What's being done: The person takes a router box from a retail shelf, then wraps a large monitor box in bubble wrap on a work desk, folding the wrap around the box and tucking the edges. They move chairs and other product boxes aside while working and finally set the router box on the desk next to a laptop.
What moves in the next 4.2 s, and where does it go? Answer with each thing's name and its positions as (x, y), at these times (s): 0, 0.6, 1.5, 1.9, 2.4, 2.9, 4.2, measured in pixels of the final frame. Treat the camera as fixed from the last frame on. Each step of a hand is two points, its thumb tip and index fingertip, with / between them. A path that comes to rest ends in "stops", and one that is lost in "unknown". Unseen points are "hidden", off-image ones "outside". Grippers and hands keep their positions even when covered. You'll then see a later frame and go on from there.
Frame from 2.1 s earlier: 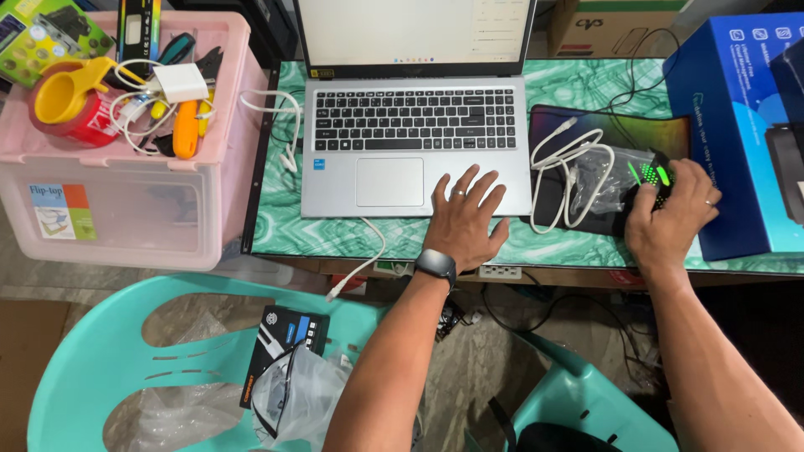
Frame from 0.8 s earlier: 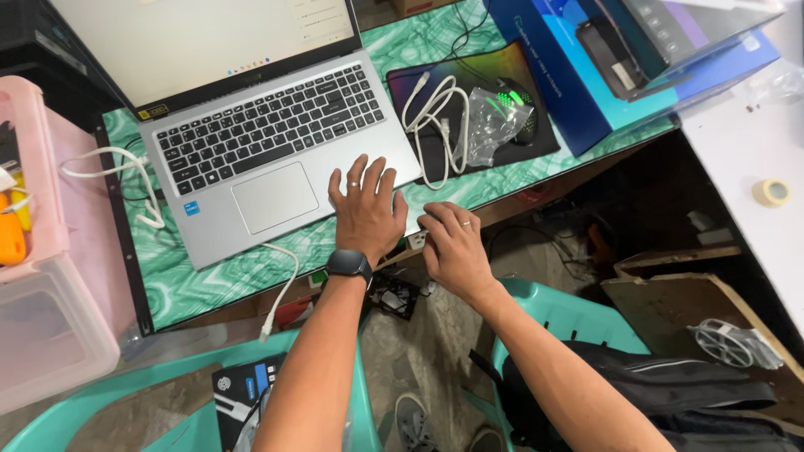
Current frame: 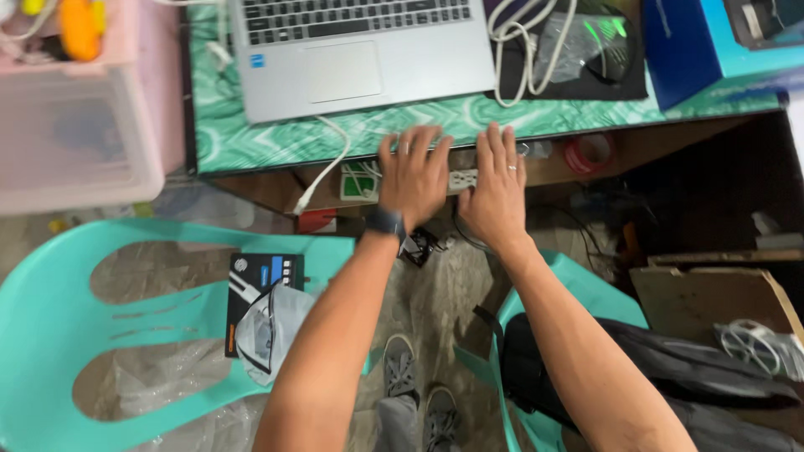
left hand: (442, 157)/(447, 133) (380, 365)/(379, 352) outside outside outside outside outside
right hand: (471, 190)/(484, 136) (416, 350)/(413, 325) outside/(289, 444) outside outside outside outside/(139, 451)

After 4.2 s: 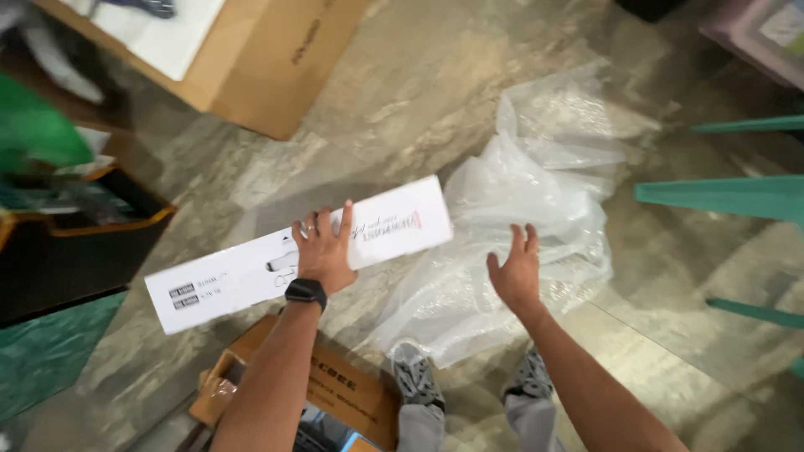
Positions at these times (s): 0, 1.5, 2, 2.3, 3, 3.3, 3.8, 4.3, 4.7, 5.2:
white Viewpoint monitor box: (301, 255) (407, 234) (520, 261) (666, 343) outside outside outside outside outside outside
clear bubble wrap sheet: (515, 226) (556, 272) outside outside outside outside outside outside hidden outside
left hand: (354, 266)/(348, 202) (471, 285)/(453, 256) (685, 447)/(658, 397) outside unknown
right hand: (490, 254)/(517, 222) (587, 284)/(595, 272) outside outside unknown

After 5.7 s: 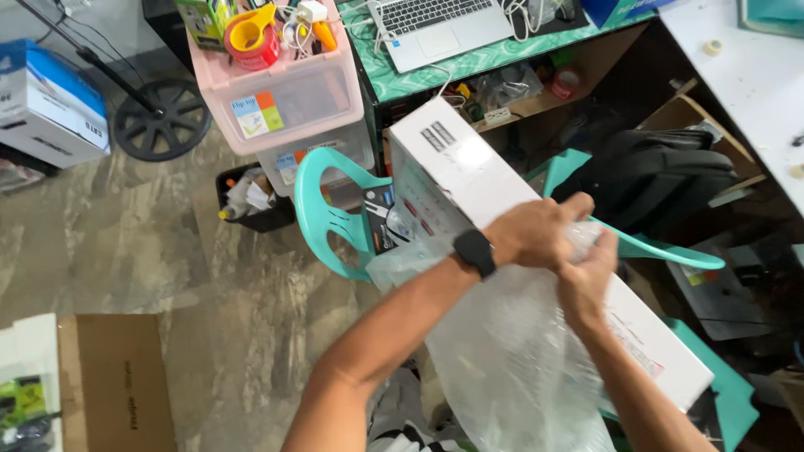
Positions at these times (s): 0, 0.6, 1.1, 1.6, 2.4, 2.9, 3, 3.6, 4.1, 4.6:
white Viewpoint monitor box: (546, 257) (420, 218) (429, 254) (469, 242) (457, 205) (452, 208) (452, 207) (463, 197) (452, 204) (449, 203)
clear bubble wrap sheet: (509, 352) (392, 295) (394, 318) (431, 304) (409, 266) (411, 261) (411, 264) (433, 252) (415, 251) (417, 259)
teal plastic chair: (616, 226) (616, 226) (616, 226) (616, 226) (616, 226) (616, 226) (616, 226) (629, 235) (618, 245) (600, 278)
black backpack: (653, 182) (653, 182) (653, 182) (653, 182) (653, 182) (653, 182) (653, 182) (653, 182) (643, 192) (632, 228)
left hand: (581, 247)/(583, 213) (430, 207)/(441, 194) (428, 240)/(437, 229) (467, 200)/(476, 182) (461, 213)/(444, 168) (460, 214)/(440, 166) (463, 213)/(440, 167) (460, 182)/(462, 150) (476, 219)/(462, 177) (479, 218)/(469, 178)
right hand: (552, 244)/(579, 226) (419, 215)/(437, 201) (424, 249)/(434, 230) (467, 209)/(474, 203) (448, 176)/(441, 171) (458, 181)/(471, 178) (465, 182)/(473, 181) (593, 234)/(605, 222) (630, 265)/(618, 252) (592, 303)/(586, 292)

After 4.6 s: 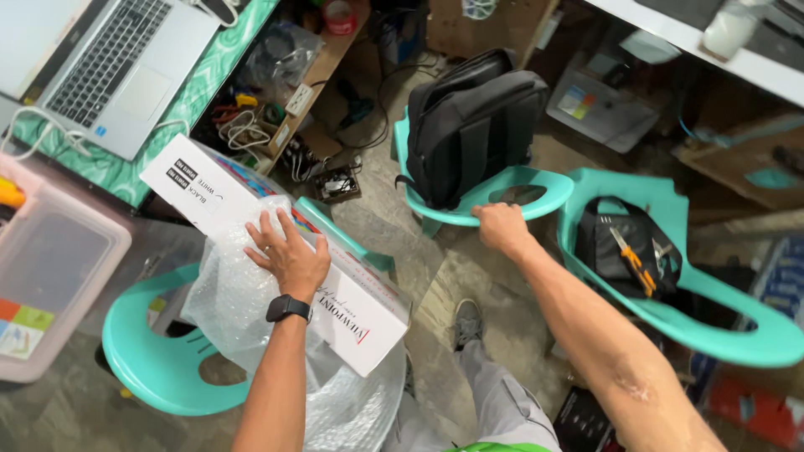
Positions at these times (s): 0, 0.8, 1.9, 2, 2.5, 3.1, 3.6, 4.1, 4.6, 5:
white Viewpoint monitor box: (279, 251) (273, 250) (317, 282) (335, 290) (342, 313) (291, 296) (264, 278) (271, 271) (270, 253) (279, 269)
clear bubble wrap sheet: (289, 333) (293, 337) (280, 335) (287, 333) (285, 365) (283, 365) (292, 365) (292, 366) (291, 341) (281, 344)
teal plastic chair: (484, 188) (492, 291) outside outside outside outside outside outside outside hidden
black backpack: (472, 128) (483, 218) (514, 421) (515, 440) outside outside outside outside outside hidden
left hand: (322, 239)/(278, 211) (348, 291)/(307, 256) (354, 324)/(332, 292) (358, 327)/(337, 296) (362, 355)/(357, 315) (375, 381)/(374, 340) (366, 362)/(361, 322) (353, 336)/(337, 294) (350, 282)/(355, 266) (339, 290)/(323, 270)
right hand: (487, 225)/(477, 217) (482, 326)/(475, 318) outside outside outside outside (376, 420)/(380, 397) (369, 353)/(366, 326) (339, 297)/(344, 288) (343, 303)/(347, 307)

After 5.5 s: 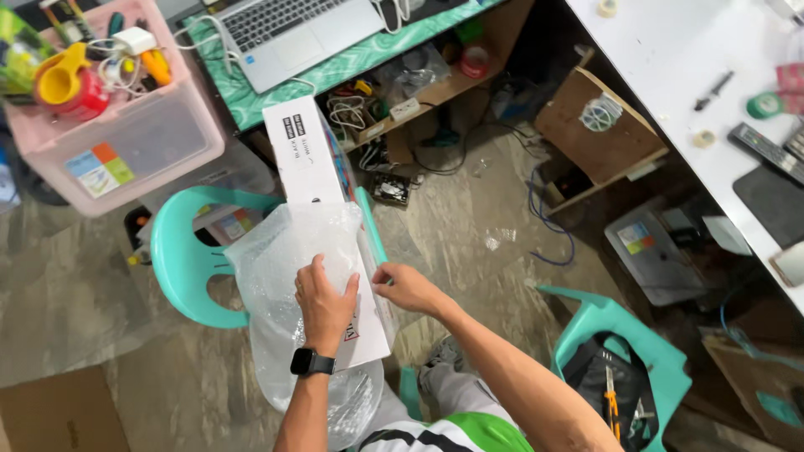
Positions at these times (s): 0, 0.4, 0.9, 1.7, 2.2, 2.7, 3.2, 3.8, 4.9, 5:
white Viewpoint monitor box: (327, 232) (338, 230) (352, 183) hidden hidden hidden hidden hidden hidden hidden
clear bubble wrap sheet: (308, 314) (308, 311) (320, 236) hidden hidden hidden hidden hidden hidden hidden
small beige tape roll: (703, 138) (703, 138) (703, 138) (703, 138) (718, 128) (748, 119) (778, 110) hidden (778, 117) (780, 120)
cream tape roll: (607, 8) (607, 8) (607, 8) (607, 8) (607, 8) (607, 8) (603, 21) (764, 56) hidden hidden
green tape roll: (765, 105) (765, 105) (765, 105) (765, 105) (765, 105) (759, 113) (764, 119) (764, 119) (772, 121) (777, 127)
black marker pen: (714, 90) (714, 90) (714, 90) (714, 90) (714, 90) (714, 90) (714, 90) (769, 119) outside outside
left hand: (357, 280)/(322, 254) (369, 256)/(316, 233) (498, 180)/(482, 143) (643, 141)/(644, 129) (692, 133)/(677, 108) (643, 77)/(639, 61) (588, 53)/(591, 28) (736, 84)/(753, 65) (739, 145)/(756, 111) (748, 162)/(752, 125)
right hand: (376, 288)/(376, 281) (444, 262)/(442, 256) (520, 195)/(518, 191) (659, 153)/(667, 146) (700, 133)/(710, 125) (738, 118)/(772, 106) (684, 67)/(700, 59) (762, 117)/(776, 111) (791, 125)/outside (790, 118)/outside

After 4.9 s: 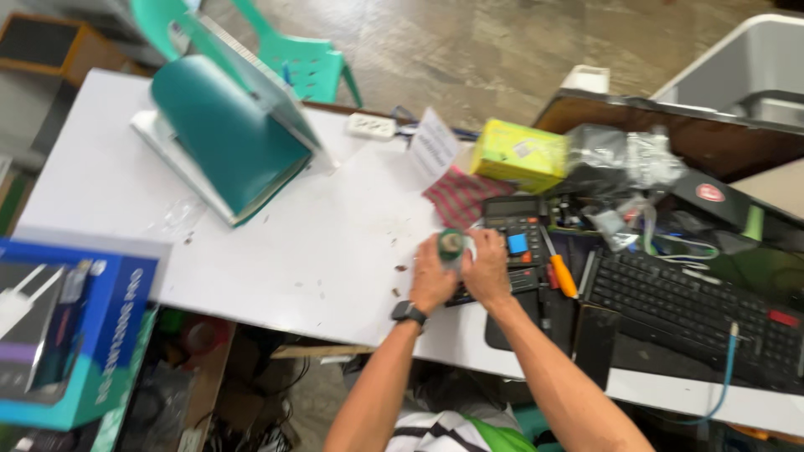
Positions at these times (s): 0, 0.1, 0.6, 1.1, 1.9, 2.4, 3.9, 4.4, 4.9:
small beige tape roll: (451, 241) (455, 242) (473, 248) stops
acrylic sign stand with green poster: (258, 85) (258, 85) (258, 85) (302, 92) (242, 64) (6, 191) (49, 228) hidden hidden
teal spiral-bound folder: (226, 138) (226, 138) (226, 138) (228, 128) (274, 184) (277, 170) (306, 193) (487, 267) outside
left hand: (452, 264)/(436, 227) (470, 270)/(445, 235) (335, 251)/(305, 228) (290, 198)/(264, 164) (322, 247)/(307, 220) (279, 254)/(262, 234) (283, 242)/(272, 221) (435, 333)/(433, 299) outside
right hand: (464, 248)/(466, 230) (458, 244)/(461, 225) (358, 210)/(369, 190) (321, 131)/(325, 125) (282, 122)/(297, 141) (70, 212)/(90, 213) (354, 215)/(369, 220) (527, 365)/(538, 326) outside

